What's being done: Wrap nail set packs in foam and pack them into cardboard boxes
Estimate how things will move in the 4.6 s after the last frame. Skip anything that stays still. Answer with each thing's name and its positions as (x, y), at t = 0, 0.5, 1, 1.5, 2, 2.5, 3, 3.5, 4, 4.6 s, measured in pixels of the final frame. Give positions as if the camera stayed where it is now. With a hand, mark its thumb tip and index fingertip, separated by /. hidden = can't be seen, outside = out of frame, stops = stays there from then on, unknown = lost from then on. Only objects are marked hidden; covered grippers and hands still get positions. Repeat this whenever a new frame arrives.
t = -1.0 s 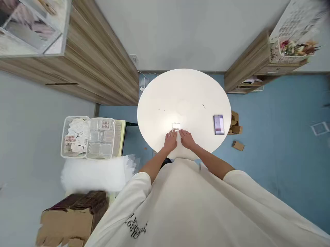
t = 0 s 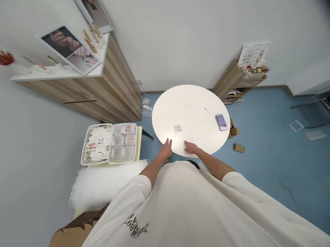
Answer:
white foam sheet: hidden hidden hidden hidden (141, 173) (131, 178) (153, 165) (179, 143) (194, 140) (191, 141)
left hand: (171, 149)/(172, 140) (166, 167)/(164, 161) (150, 187)/(148, 180) (140, 191)/(140, 184) (137, 188)/(140, 184) (135, 190)/(138, 185) (156, 178)/(157, 171) (184, 154)/(183, 148) (192, 150)/(190, 145) (182, 143)/(181, 140)
right hand: (186, 150)/(185, 141) (186, 158)/(183, 154) (167, 172)/(164, 168) (150, 184)/(147, 180) (152, 183)/(150, 180) (139, 174)/(142, 171) (166, 158)/(162, 152) (196, 138)/(194, 131) (208, 135)/(206, 130) (205, 140)/(201, 136)

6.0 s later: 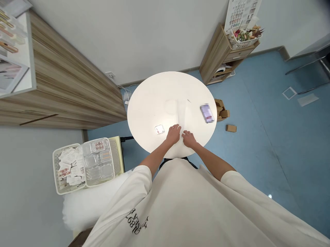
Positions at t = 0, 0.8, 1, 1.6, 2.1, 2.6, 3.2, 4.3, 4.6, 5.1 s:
clear nail set pack: (160, 129) (160, 129) (160, 129) (160, 129) (177, 127) (180, 128) (180, 128) (180, 128) (180, 127) (182, 126)
left hand: (177, 133)/(182, 128) (172, 138)/(175, 136) (168, 136)/(171, 132) (157, 136)/(158, 130) (175, 134)/(174, 126) (178, 134)/(179, 127) (176, 142)/(178, 137) (176, 134)/(177, 135) (174, 129)/(175, 130) (179, 131)/(182, 127)
right hand: (185, 139)/(182, 137) (183, 142)/(177, 134) (184, 143)/(176, 136) (184, 144)/(176, 136) (184, 147)/(176, 139) (189, 143)/(185, 138) (190, 140)/(187, 139) (186, 135)/(188, 133) (188, 128)/(188, 130) (187, 125)/(188, 127)

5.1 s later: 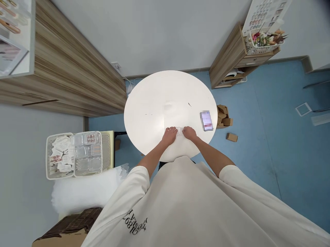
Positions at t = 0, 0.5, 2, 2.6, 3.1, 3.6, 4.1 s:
white foam sheet: (176, 120) (176, 121) (173, 126) (173, 126) (172, 131) stops
left hand: (173, 135)/(178, 132) (173, 136)/(177, 131) (167, 134)/(168, 128) (171, 138)/(174, 129) (174, 144)/(173, 139) (168, 134)/(169, 131) (172, 137)/(176, 130)
right hand: (184, 131)/(184, 133) (184, 134)/(182, 130) (183, 134)/(182, 126) (179, 138)/(176, 128) (178, 143)/(177, 136) (181, 132)/(183, 124) (183, 130)/(186, 126)

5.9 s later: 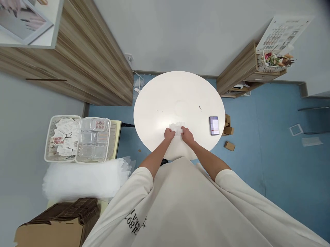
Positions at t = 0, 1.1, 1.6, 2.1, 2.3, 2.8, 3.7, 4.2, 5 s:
white foam sheet: (177, 129) (180, 127) (170, 128) (169, 129) (168, 128) (155, 120) stops
right hand: (183, 133)/(181, 128) (186, 133)/(185, 130) (174, 136)/(171, 132) (173, 138)/(171, 131) (169, 137)/(168, 130) (159, 131)/(156, 123) (163, 139)/(162, 132) (166, 166)/(163, 159) (97, 223)/(91, 221)

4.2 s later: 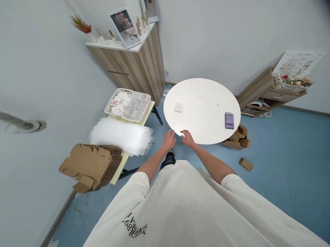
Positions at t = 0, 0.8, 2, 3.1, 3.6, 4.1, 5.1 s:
flat brown cardboard box blank: (85, 166) (85, 166) (84, 162) (119, 134) (183, 121) (198, 123) (199, 113)
left hand: (175, 138)/(174, 131) (113, 166)/(111, 160) (92, 179)/(95, 174) (117, 152)/(116, 139) (179, 134)/(183, 124) (190, 134)/(196, 129) (188, 122)/(193, 119)
right hand: (182, 136)/(180, 132) (123, 158)/(119, 156) (100, 165)/(100, 164) (128, 136)/(119, 130) (190, 127)/(186, 119) (204, 134)/(200, 129) (199, 126)/(200, 123)

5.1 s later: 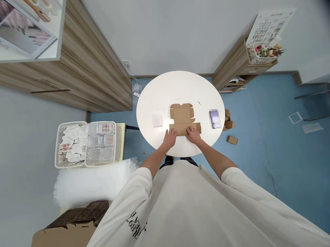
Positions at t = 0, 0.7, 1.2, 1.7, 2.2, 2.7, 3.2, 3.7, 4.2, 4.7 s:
left hand: (174, 138)/(178, 131) (177, 134)/(174, 127) (181, 133)/(180, 127) (181, 133)/(181, 124) (181, 133)/(180, 121) (178, 132)/(179, 121) (168, 125)/(169, 126) (172, 127)/(172, 128) (177, 128)/(175, 129) (175, 128)/(174, 129)
right hand: (187, 136)/(187, 131) (188, 132)/(188, 130) (190, 125)/(189, 124) (193, 114)/(192, 111) (195, 119)/(194, 116) (185, 132)/(185, 120) stops

